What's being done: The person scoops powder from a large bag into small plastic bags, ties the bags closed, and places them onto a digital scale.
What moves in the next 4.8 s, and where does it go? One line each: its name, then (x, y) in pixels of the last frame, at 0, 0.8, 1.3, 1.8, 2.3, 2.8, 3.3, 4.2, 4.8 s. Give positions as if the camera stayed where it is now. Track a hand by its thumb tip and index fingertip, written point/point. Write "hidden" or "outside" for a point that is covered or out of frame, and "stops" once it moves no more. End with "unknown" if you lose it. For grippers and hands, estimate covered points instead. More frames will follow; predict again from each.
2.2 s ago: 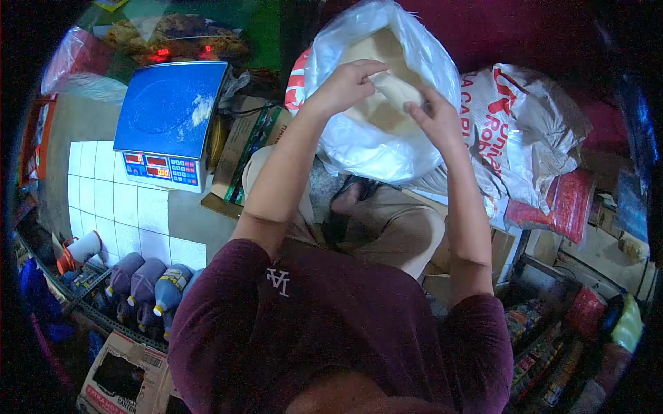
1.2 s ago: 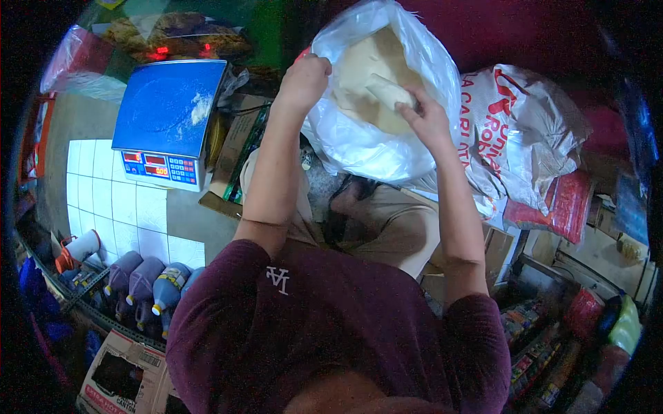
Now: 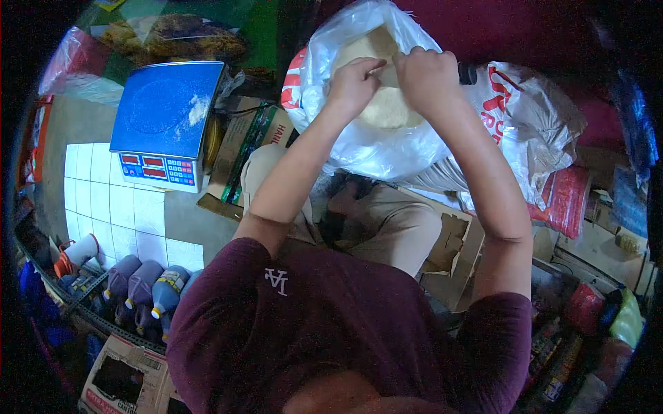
clear cut-bottle scoop with black cap: (423, 70) (384, 91) (373, 95) (391, 72) (423, 103) (424, 107) (450, 93) (395, 105) (402, 84)
narrow clear plastic bag of powder: (379, 85) (343, 80) (344, 83) (343, 86) (383, 104) (388, 118) (397, 114) (378, 92) (359, 84)
left hand: (374, 78)/(381, 62) (335, 70)/(349, 60) (330, 74)/(340, 68) (328, 77)/(339, 71) (387, 95)/(398, 74) (392, 102)/(401, 82) (402, 94)/(412, 81) (384, 68)/(399, 60) (366, 61)/(380, 47)
right hand: (409, 72)/(407, 66) (388, 87)/(400, 80) (352, 70)/(366, 61) (396, 86)/(407, 71) (429, 118)/(438, 98) (429, 113)/(434, 94) (439, 97)/(438, 93) (399, 109)/(398, 104) (411, 99)/(412, 77)

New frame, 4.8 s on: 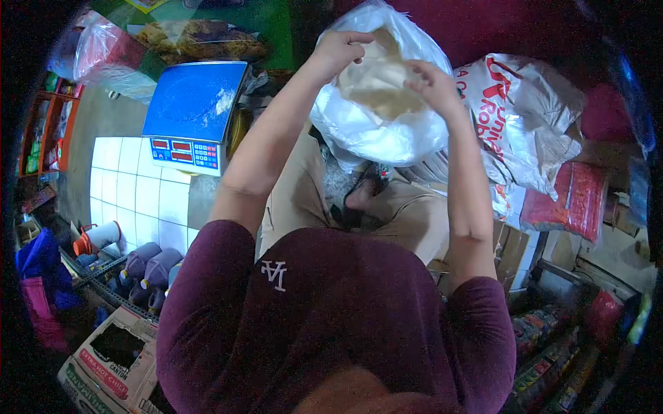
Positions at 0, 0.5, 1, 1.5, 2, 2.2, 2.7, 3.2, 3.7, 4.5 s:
clear cut-bottle scoop with black cap: (402, 76) (406, 53) (417, 43) (394, 80) (400, 101) stops
narrow clear plastic bag of powder: (355, 70) (369, 83) (367, 83) (363, 84) (367, 91) (374, 88) (251, 81) (172, 93) (184, 99) (184, 99)
left hand: (362, 52)/(374, 41) (379, 63)/(384, 50) (375, 62)/(383, 49) (365, 70)/(377, 57) (366, 69)/(366, 64) (383, 57)/(377, 52) unknown
right hand: (406, 84)/(406, 65) (425, 51)/(410, 37) (427, 43)/(415, 30) (396, 86)/(395, 69) (383, 90)/(382, 85) (403, 84)/(401, 81) unknown

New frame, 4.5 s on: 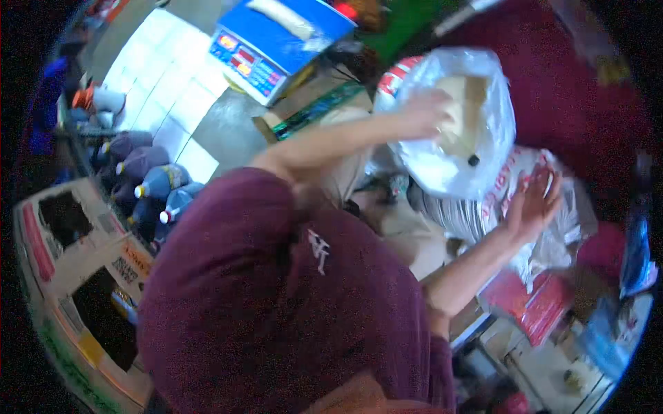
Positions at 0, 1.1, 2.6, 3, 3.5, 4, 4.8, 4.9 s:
clear cut-bottle scoop with black cap: (459, 143) (449, 120) (337, 50) (329, 40) (328, 34) (334, 38) (452, 129) (453, 133)
left hand: (438, 138)/(451, 125) (419, 107)/(409, 110) (380, 128)/(376, 122) (379, 129)/(377, 122) (383, 125)/(382, 117) (380, 122)/(379, 116) (374, 98)/(377, 88) (351, 69)/(352, 56)
right hand: (557, 189)/(553, 166) (452, 129)/(464, 117) (341, 54)/(344, 37) (333, 38)/(331, 24) (329, 26)/(326, 21) (336, 38)/(336, 25) (458, 126)/(485, 111) (468, 141)/(496, 127)

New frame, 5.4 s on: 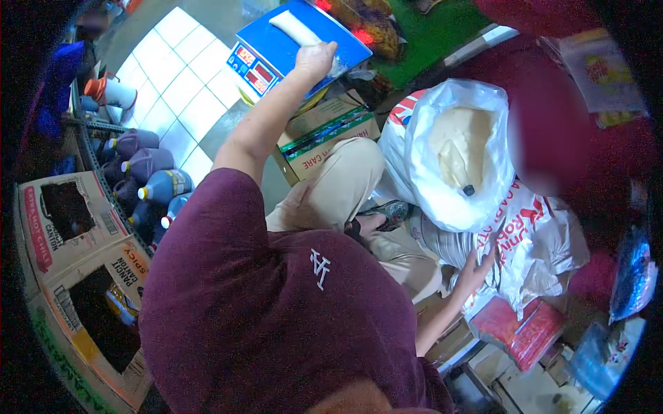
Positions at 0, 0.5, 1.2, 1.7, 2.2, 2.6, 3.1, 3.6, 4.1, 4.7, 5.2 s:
clear cut-bottle scoop with black cap: (456, 168) (456, 168) (456, 168) (456, 168) (456, 168) (456, 168) (456, 168) (456, 168) (456, 168) (476, 173) (377, 88)
narrow clear plastic bag of powder: (300, 32) (421, 57) (471, 319) (483, 264) (364, 100) (294, 39) (297, 44) (298, 44) (303, 50) stops
left hand: (330, 52)/(330, 48) (447, 29)/(447, 33) (490, 333)/(488, 333) (508, 283)/(503, 276) unknown
right hand: (475, 251)/(494, 247) (479, 237)/(498, 226) (464, 332)/(483, 334) (458, 309)/(471, 308) unknown

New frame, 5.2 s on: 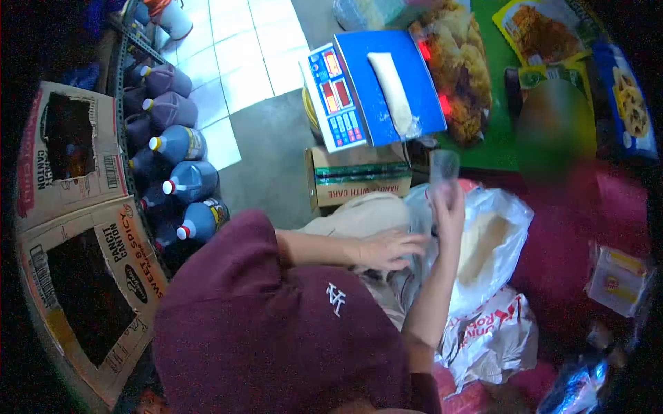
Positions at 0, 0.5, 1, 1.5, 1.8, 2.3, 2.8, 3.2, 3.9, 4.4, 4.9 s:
clear cut-bottle scoop with black cap: (444, 176) (420, 155) (416, 144) (417, 145) (472, 179) (480, 254) (490, 233) (424, 165) (415, 147) (498, 207) (464, 257)
left hand: (407, 264)/(421, 254) (402, 272)/(407, 268) (401, 271)/(407, 265) (401, 272)/(406, 267) (398, 274)/(405, 270) (373, 244)/(381, 242) (383, 258)/(394, 253) (383, 261)/(393, 257) (383, 256)/(391, 254) (397, 217)/(407, 210) (412, 139)/(420, 123)
right hand: (437, 194)/(453, 181) (422, 169)/(435, 153) (418, 153)/(426, 138) (415, 162)/(426, 150) (461, 197)/(478, 184) (480, 260)/(492, 260) (481, 241)/(501, 236) (426, 180)/(437, 165) (418, 160)/(428, 146) (485, 222)/(506, 215) (463, 285)/(483, 287)

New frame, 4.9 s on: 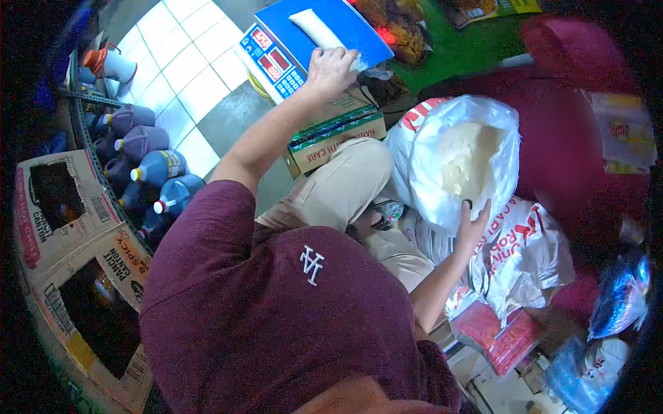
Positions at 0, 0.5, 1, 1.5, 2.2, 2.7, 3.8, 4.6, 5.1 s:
narrow clear plastic bag of powder: (320, 33) (416, 55) (460, 288) (433, 336) (393, 272) (399, 251) hidden hidden hidden
left hand: (354, 71)/(355, 55) (424, 46)/(423, 42) (487, 302)/(489, 295) (463, 301)/(467, 293) (396, 210)/(402, 206) (393, 203)/(399, 199) (561, 231)/(570, 214) (409, 188)/(423, 169) (437, 213)/(455, 197)
right hand: (467, 204)/(490, 200) (477, 239)/(497, 234) (467, 306)/(482, 301) (442, 346)/(441, 342) (397, 285)/(394, 284) (397, 256)/(397, 255) (475, 257)/(472, 237) (513, 267)/(518, 272) (516, 274)/(517, 268)

